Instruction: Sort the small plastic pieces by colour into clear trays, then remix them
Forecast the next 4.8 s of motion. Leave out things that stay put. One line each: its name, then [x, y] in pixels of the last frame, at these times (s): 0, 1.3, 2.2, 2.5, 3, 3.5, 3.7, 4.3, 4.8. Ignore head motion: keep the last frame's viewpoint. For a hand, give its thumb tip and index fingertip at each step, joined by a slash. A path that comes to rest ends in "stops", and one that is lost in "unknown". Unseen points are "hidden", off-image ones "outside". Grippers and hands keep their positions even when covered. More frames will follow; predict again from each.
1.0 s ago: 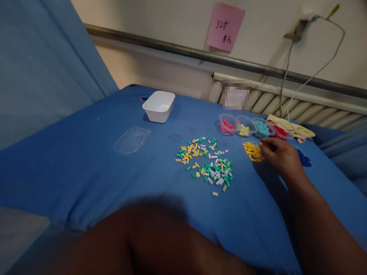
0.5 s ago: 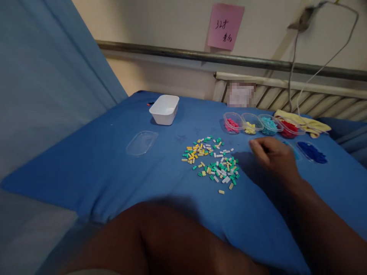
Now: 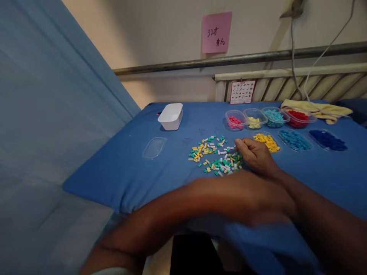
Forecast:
small yellow plastic piece: hidden hidden hidden hidden hidden [220, 148] [220, 146] [223, 144] [266, 129]
right hand: [236, 141]/[239, 153] [236, 138]/[238, 151] [234, 139]/[236, 152] [233, 139]/[237, 153] [232, 140]/[236, 153] [224, 150]/[220, 150] [224, 148]/[221, 147] [222, 147]/[221, 145] [267, 130]/[264, 127]

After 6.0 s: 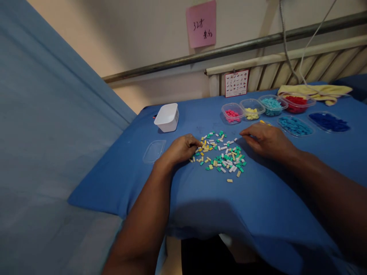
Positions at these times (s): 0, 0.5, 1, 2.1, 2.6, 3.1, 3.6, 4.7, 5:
small yellow plastic piece: hidden hidden hidden [222, 145] [221, 146] [222, 145] [262, 121] hidden hidden
left hand: [195, 149]/[203, 148] [197, 149]/[201, 147] [198, 151]/[204, 149] [224, 149]/[222, 145] [225, 145]/[222, 147] [227, 146]/[222, 147] [207, 129]/[204, 127] [199, 144]/[205, 141] [198, 144]/[203, 142]
right hand: [245, 137]/[240, 136] [241, 141]/[236, 141] [238, 144]/[232, 144] [225, 147]/[221, 146] [224, 147]/[220, 146] [223, 149]/[221, 150] [266, 123]/[262, 121] [259, 120]/[259, 128] [236, 140]/[242, 149]

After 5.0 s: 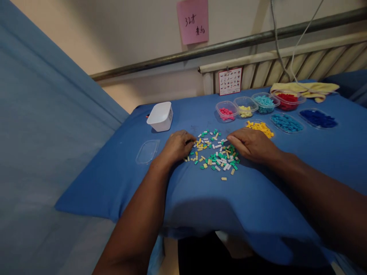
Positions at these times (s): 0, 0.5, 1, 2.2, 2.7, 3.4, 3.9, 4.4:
small yellow plastic piece: hidden hidden hidden [215, 141] [255, 123] hidden hidden hidden
left hand: [193, 143]/[198, 141] [192, 144]/[198, 142] [195, 145]/[199, 144] [218, 142]/[217, 132] [200, 140]/[202, 138] [202, 145]/[206, 144] [203, 144]/[204, 144] [224, 144]/[218, 140]
right hand: [229, 138]/[236, 147] [227, 137]/[229, 146] [227, 136]/[229, 145] [218, 145]/[216, 145] [258, 125]/[257, 124] [232, 140]/[230, 141] [222, 149]/[218, 148] [221, 142]/[219, 142]

